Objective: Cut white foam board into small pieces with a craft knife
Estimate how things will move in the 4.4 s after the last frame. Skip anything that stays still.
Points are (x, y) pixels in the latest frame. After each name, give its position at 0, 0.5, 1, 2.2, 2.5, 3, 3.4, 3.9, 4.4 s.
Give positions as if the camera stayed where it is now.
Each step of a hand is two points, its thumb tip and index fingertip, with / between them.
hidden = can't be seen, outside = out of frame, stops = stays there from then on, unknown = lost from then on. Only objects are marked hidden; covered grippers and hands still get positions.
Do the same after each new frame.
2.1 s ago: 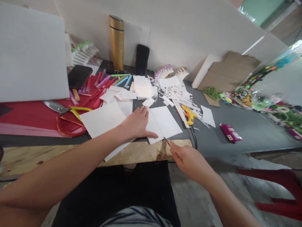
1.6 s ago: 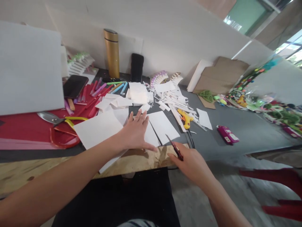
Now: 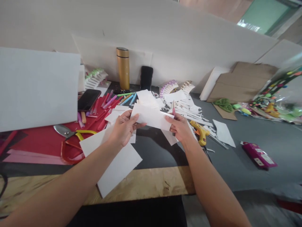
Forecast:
craft knife with dark red handle: (174, 110) (178, 111) (181, 112) (172, 119) (172, 123) (175, 118) (167, 119) stops
rectangular white foam board panel: (151, 117) (149, 111) (147, 107) stops
wider rectangular white foam board panel: (170, 134) (170, 134) (170, 134) (168, 134) (167, 137) (168, 141) (156, 137) (152, 135) (156, 140)
small white foam board strip: hidden hidden hidden (150, 127) (148, 129) (145, 123) (145, 120) (146, 118) (153, 120)
left hand: (140, 113)/(140, 113) (150, 125)/(151, 126) (142, 121)/(147, 115) (145, 129)/(150, 127) (146, 130)/(150, 128) (143, 124)/(145, 118) (142, 121)/(143, 116) (143, 119)/(141, 110) (152, 123)/(152, 120)

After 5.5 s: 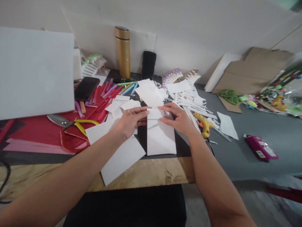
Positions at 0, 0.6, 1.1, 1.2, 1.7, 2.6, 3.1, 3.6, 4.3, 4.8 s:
craft knife with dark red handle: (172, 113) (181, 107) (182, 107) (182, 107) (181, 107) (183, 106) (174, 114) (137, 99) (170, 92) (167, 113)
wider rectangular white foam board panel: (161, 134) (166, 133) (166, 133) (168, 134) (169, 134) (168, 135) (170, 146) (162, 149) (161, 134) (162, 135)
small white foam board strip: (156, 113) (159, 115) (159, 115) (159, 115) (158, 117) (157, 116) (155, 126) (151, 129) (149, 119) (149, 118)
small white foam board rectangle: (131, 105) (131, 105) (131, 105) (131, 105) (131, 105) (131, 105) (131, 105) (128, 104) (157, 93) (158, 115)
left hand: (151, 111)/(151, 108) (152, 114)/(154, 109) (153, 117)/(155, 111) (154, 116)/(156, 111) (155, 117)/(155, 112) (153, 116)/(153, 113) (159, 124)/(159, 124) (159, 128)/(157, 130) (154, 118)/(154, 120) (156, 117)/(154, 118)
right hand: (161, 119)/(158, 107) (165, 114)/(167, 112) (165, 115)/(167, 112) (165, 115)/(168, 113) (163, 115)/(167, 114) (168, 111)/(167, 108) (160, 125)/(163, 123) (141, 104)/(133, 99) (155, 101)/(163, 102) (160, 114)/(166, 120)

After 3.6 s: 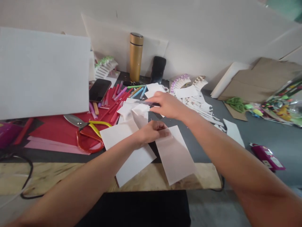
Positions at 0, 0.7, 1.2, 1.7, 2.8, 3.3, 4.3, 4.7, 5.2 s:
craft knife with dark red handle: (150, 103) (184, 99) (179, 119) (190, 117) (195, 113) (189, 114) (183, 118) (182, 118) (180, 118)
wider rectangular white foam board panel: (174, 154) (173, 139) (175, 140) (181, 144) hidden (171, 159) (173, 144) (174, 142) (173, 139)
small white foam board strip: (163, 133) (162, 124) (162, 123) (166, 126) hidden (159, 129) (163, 125) stops
small white foam board rectangle: (142, 108) (172, 100) (171, 120) (176, 122) hidden (175, 127) (173, 124) stops
left hand: (172, 134)/(169, 135) (167, 123)/(166, 125) (169, 122)/(166, 122) (172, 125)/(170, 117) unknown
right hand: (154, 108)/(146, 103) (169, 107)/(176, 107) (172, 120)/(178, 125) (174, 122)/(182, 124) (188, 109)/(178, 124) (181, 119)/(181, 129) (169, 124)/(176, 124) (169, 123)/(179, 124) (172, 122)/(180, 124)

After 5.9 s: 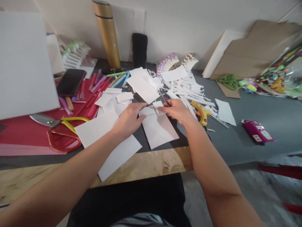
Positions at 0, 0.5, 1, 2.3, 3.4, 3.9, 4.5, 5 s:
craft knife with dark red handle: (166, 102) (175, 97) (171, 101) (167, 103) (157, 108) (157, 107) (157, 107) (179, 103)
wider rectangular white foam board panel: (159, 127) (165, 123) (161, 126) stops
small white foam board strip: (147, 111) (147, 105) (141, 103) (148, 111) (144, 111) (145, 111) (145, 111) hidden
small white foam board rectangle: (159, 108) (165, 103) (163, 107) (162, 108) (155, 110) (155, 110) (161, 109) (166, 109)
left hand: (145, 115)/(147, 105) (142, 111)/(146, 103) (140, 106)/(144, 101) (144, 117)/(148, 110) (136, 113)/(144, 110) (136, 112)/(144, 112) (144, 120)/(144, 113) (164, 150)/(154, 115)
right hand: (157, 108)/(166, 108) (163, 103)/(172, 104) (162, 107)/(169, 106) (162, 107)/(168, 108) (153, 116)/(150, 110) (154, 115)/(150, 110) (153, 115)/(152, 110) (170, 108)/(174, 108)

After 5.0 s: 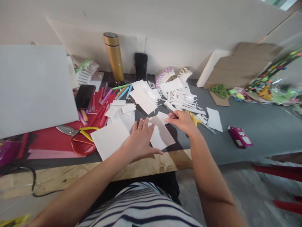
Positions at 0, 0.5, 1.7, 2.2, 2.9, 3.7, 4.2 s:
craft knife with dark red handle: (173, 115) (164, 135) (158, 137) (164, 139) (160, 139) (160, 139) (167, 136)
wider rectangular white foam board panel: (160, 133) (152, 128) stops
left hand: (161, 153)/(153, 124) (150, 147)/(149, 125) (147, 144)/(147, 138) (147, 143)/(147, 139) (141, 141)/(146, 139) (142, 140)/(147, 139) (147, 146)/(153, 142)
right hand: (166, 119)/(170, 119) (160, 142)/(160, 135) (155, 145)/(156, 139) (160, 144)/(157, 134) (155, 144)/(153, 139) (155, 144)/(152, 137) (162, 140)/(159, 136)

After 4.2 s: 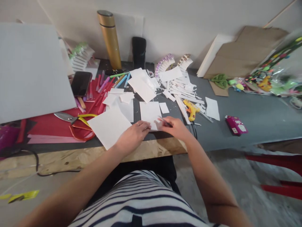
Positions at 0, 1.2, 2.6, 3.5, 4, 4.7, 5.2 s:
craft knife with dark red handle: (165, 123) (168, 114) (165, 119) (163, 119) (161, 121) (163, 126) (171, 109)
small white foam board rectangle: (164, 108) (165, 111) (161, 123) (160, 124) (160, 125) (159, 121) (172, 104)
right hand: (160, 127)/(158, 123) (170, 118)/(166, 109) (164, 128)/(159, 119) (164, 127)/(160, 121) (165, 127)/(159, 123) (164, 128)/(158, 123) (170, 112)/(170, 107)

